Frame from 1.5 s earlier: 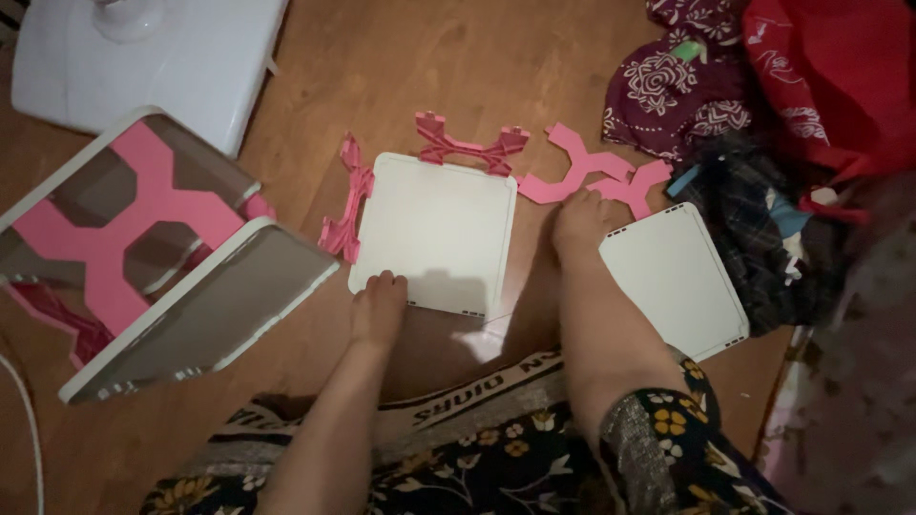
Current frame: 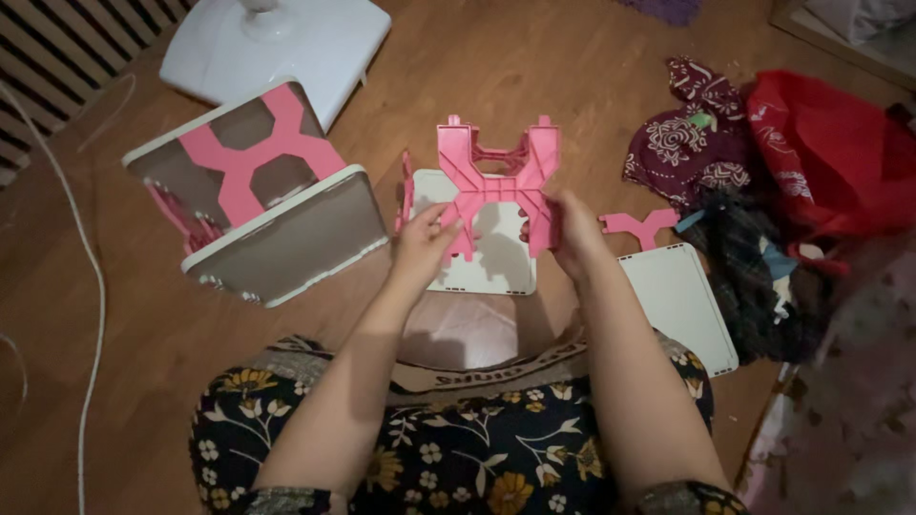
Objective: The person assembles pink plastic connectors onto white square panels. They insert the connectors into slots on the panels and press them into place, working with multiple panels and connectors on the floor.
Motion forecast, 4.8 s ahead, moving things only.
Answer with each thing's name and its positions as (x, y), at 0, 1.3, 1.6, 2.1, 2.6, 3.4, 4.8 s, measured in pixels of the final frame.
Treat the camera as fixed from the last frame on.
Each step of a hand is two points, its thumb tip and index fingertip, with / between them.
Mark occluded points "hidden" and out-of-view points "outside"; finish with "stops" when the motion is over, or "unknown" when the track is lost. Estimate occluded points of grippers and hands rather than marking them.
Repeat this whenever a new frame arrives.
pink X-shaped plastic connector: (498, 187) (485, 261) (483, 265) (484, 267) (486, 270) stops
left hand: (460, 222)/(459, 203) (447, 264)/(447, 248) (449, 261)/(444, 248) (450, 261)/(443, 252) (453, 263)/(449, 252) (453, 266)/(443, 258) (454, 268)/(443, 264)
right hand: (550, 194)/(529, 198) (503, 271)/(502, 251) (502, 274)/(500, 261) (505, 278)/(504, 270) (509, 282)/(505, 272) (527, 265)/(522, 257) (530, 266)/(524, 258)

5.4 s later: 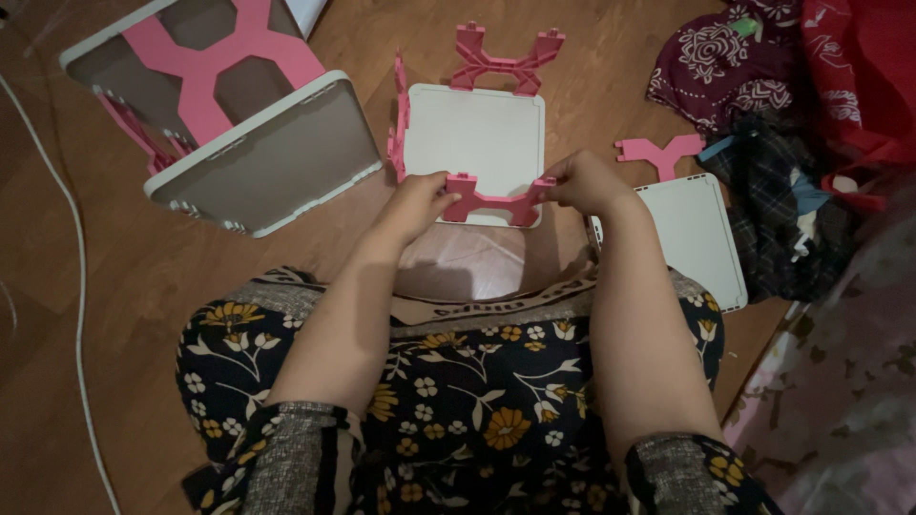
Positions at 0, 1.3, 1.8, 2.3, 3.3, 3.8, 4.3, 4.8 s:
pink X-shaped plastic connector: (495, 202) (497, 203) (496, 201) (495, 210) (492, 206) (488, 200) (571, 116) (604, 89)
pink X-shaped plastic connector: (664, 164) (664, 164) (664, 164) (664, 164) (664, 164) (664, 164) (664, 164) (665, 136)
left hand: (458, 197)/(448, 191) (463, 205)/(460, 202) (461, 209)/(460, 198) (459, 210)/(460, 199) (453, 200)/(450, 185) (455, 197)/(446, 187) (510, 179)/(504, 152) (591, 199)/(589, 188)
right hand: (542, 199)/(539, 187) (514, 131)/(505, 163) (512, 141)/(504, 165) (517, 191)/(523, 159) (523, 211)/(519, 201) (525, 210)/(522, 200) (614, 149)/(612, 149) (684, 103)/(684, 102)

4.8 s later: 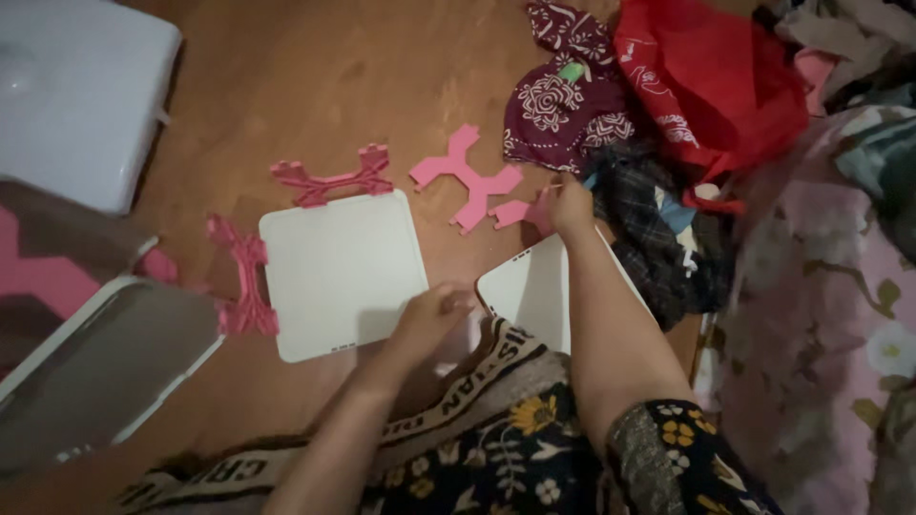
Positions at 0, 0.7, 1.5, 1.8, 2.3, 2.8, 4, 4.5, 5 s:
pink X-shaped plastic connector: (541, 215) (529, 205) (362, 283) (377, 311) (387, 318) (386, 323) (395, 326) (398, 326) (382, 328)
left hand: (471, 308)/(471, 294) (443, 289)/(441, 274) (326, 310)/(320, 295) (339, 331)/(334, 322) (348, 335)/(345, 325) (349, 344)/(345, 327) (357, 347)/(353, 342) stops
right hand: (547, 183)/(548, 180) (530, 191)/(526, 164) (409, 287)/(413, 252) (419, 303)/(418, 287) (435, 311)/(431, 301) (439, 312)/(436, 307) (385, 260)/(385, 287) (419, 246)/(420, 240) (427, 319)/(413, 308)

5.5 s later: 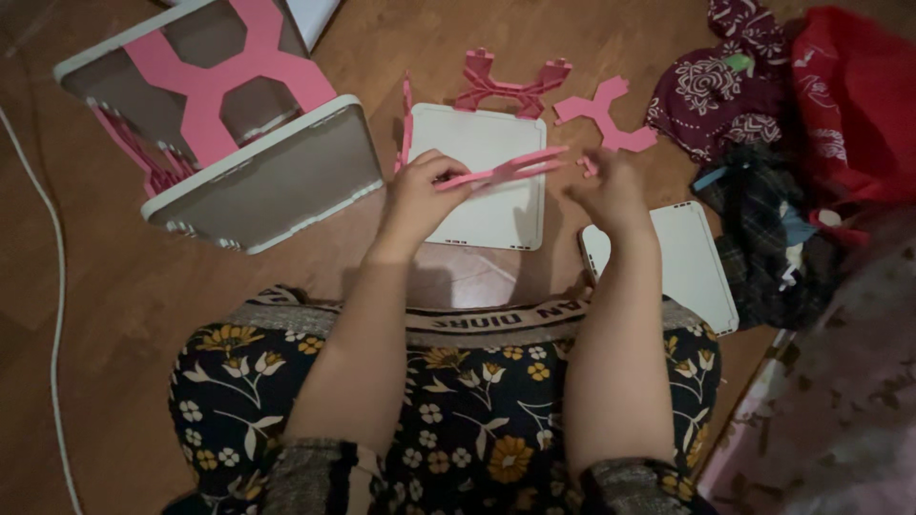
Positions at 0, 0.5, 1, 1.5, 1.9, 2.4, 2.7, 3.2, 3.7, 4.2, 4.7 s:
pink X-shaped plastic connector: (497, 173) (487, 187) (492, 203) (498, 213) (499, 215) (500, 217) (500, 218) (503, 217) (502, 224) (501, 215) (505, 223)
left hand: (471, 188)/(465, 175) (485, 202)/(479, 183) (468, 193)/(435, 131) (462, 203)/(454, 185) (466, 207)/(460, 186) (467, 209)/(459, 192) (466, 211)/(458, 193) (465, 214)/(460, 201) (466, 222)/(459, 209) stops
right hand: (570, 187)/(583, 148) (503, 196)/(493, 186) (524, 211)/(522, 207) (522, 225)/(518, 214) (524, 228)/(520, 214) (526, 230)/(520, 215) (524, 226)/(520, 210) (545, 131)/(533, 164) (522, 155)/(513, 180) (514, 164)/(508, 187) (504, 175)/(499, 188)

